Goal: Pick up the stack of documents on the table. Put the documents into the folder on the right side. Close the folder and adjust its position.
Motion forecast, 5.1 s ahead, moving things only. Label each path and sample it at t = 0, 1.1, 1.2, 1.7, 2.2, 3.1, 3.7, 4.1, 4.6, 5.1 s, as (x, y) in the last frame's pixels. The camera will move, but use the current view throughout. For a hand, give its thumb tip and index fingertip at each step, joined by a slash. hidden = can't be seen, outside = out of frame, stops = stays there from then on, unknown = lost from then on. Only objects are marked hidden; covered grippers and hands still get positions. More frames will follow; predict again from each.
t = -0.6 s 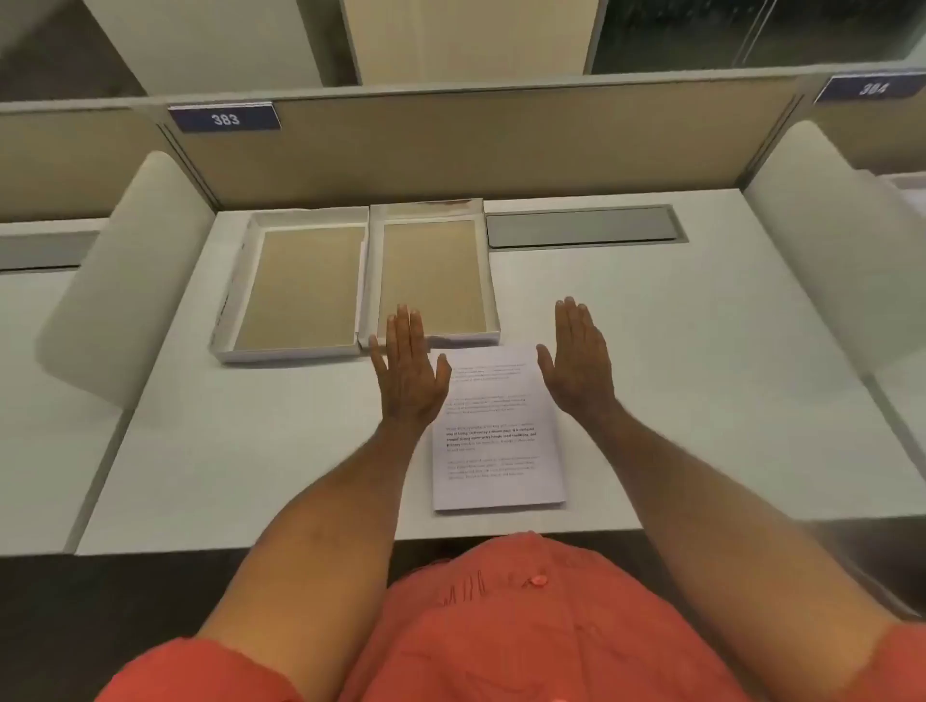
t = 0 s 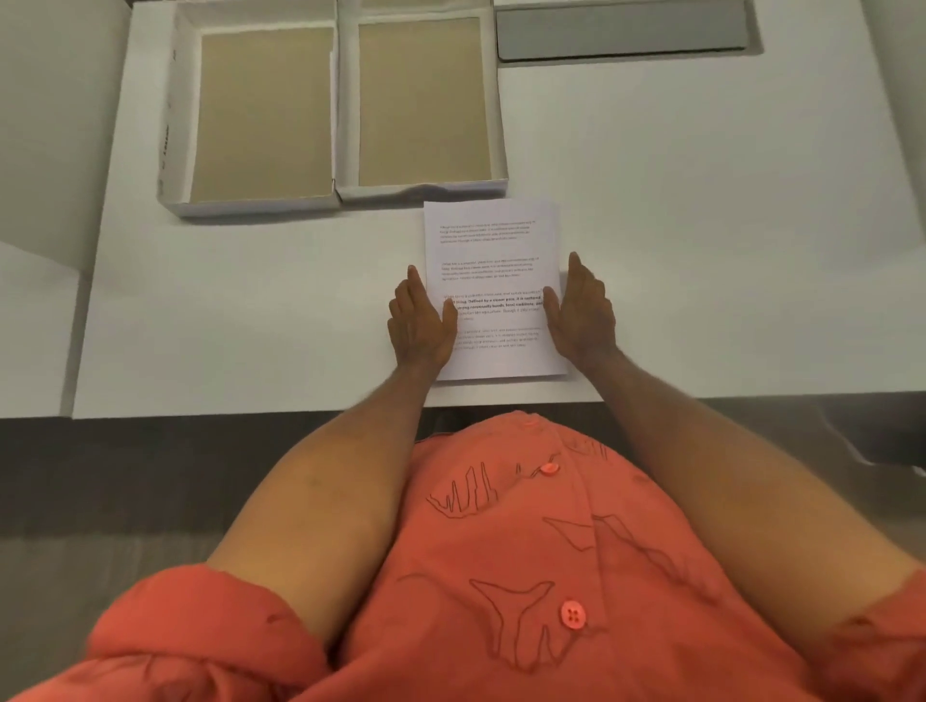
stack of printed white documents: (495, 290) (493, 284) (494, 283) (484, 275) (513, 213) (513, 251) (417, 2) (416, 80) stops
left hand: (447, 304)/(411, 274) (456, 300)/(417, 275) (456, 299)/(418, 275) (459, 291)/(419, 276) (449, 235)/(451, 213) (446, 284)/(453, 266) (374, 92)/(369, 80) (379, 137)/(376, 138) (384, 150)/(367, 121) (350, 150)/(321, 128)
right hand: (550, 292)/(578, 261) (517, 263)/(544, 265) (519, 266)/(536, 267) (512, 262)/(524, 256) (568, 224)/(584, 184) (543, 272)/(539, 252) (482, 89)/(494, 71) (470, 135)/(477, 125) (462, 136)/(468, 105) (403, 141)/(402, 114)

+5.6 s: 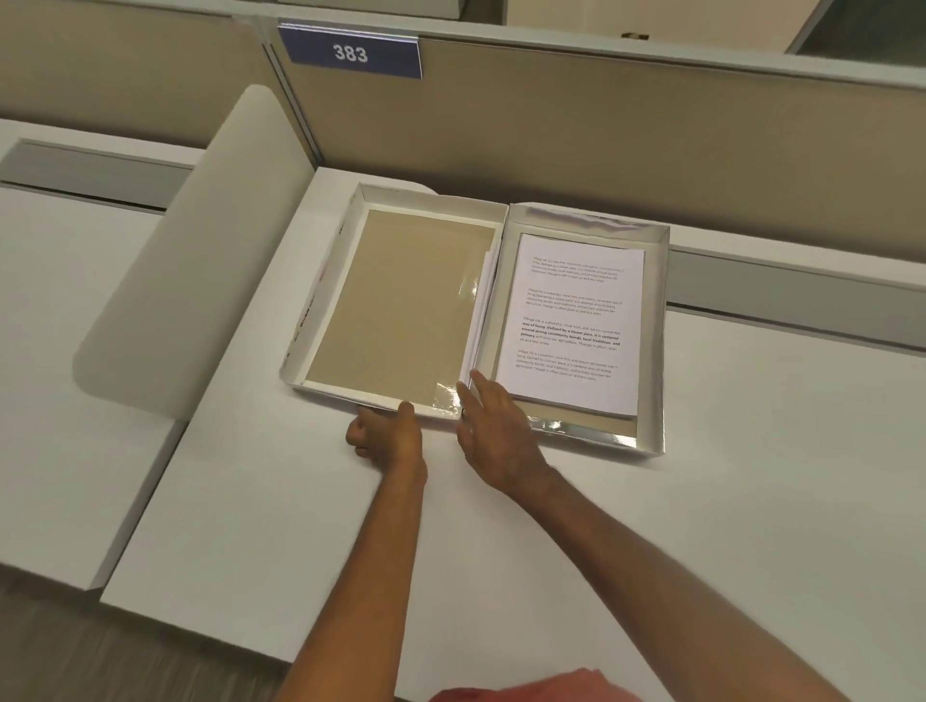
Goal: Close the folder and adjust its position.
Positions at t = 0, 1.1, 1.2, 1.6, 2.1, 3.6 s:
cardboard box folder with hinged lid: (485, 316) (576, 315) (572, 319) (569, 321) (577, 320) (574, 329)
left hand: (407, 411)/(385, 409) (523, 443)/(534, 394) (520, 447)/(532, 399) (523, 430)/(464, 377) (509, 418)/(467, 373) (503, 430)/(470, 379)
right hand: (466, 428)/(466, 392) (686, 403)/(666, 391) (689, 413)/(673, 399) (664, 416)/(677, 400) (672, 418)/(678, 398) (663, 435)/(671, 421)

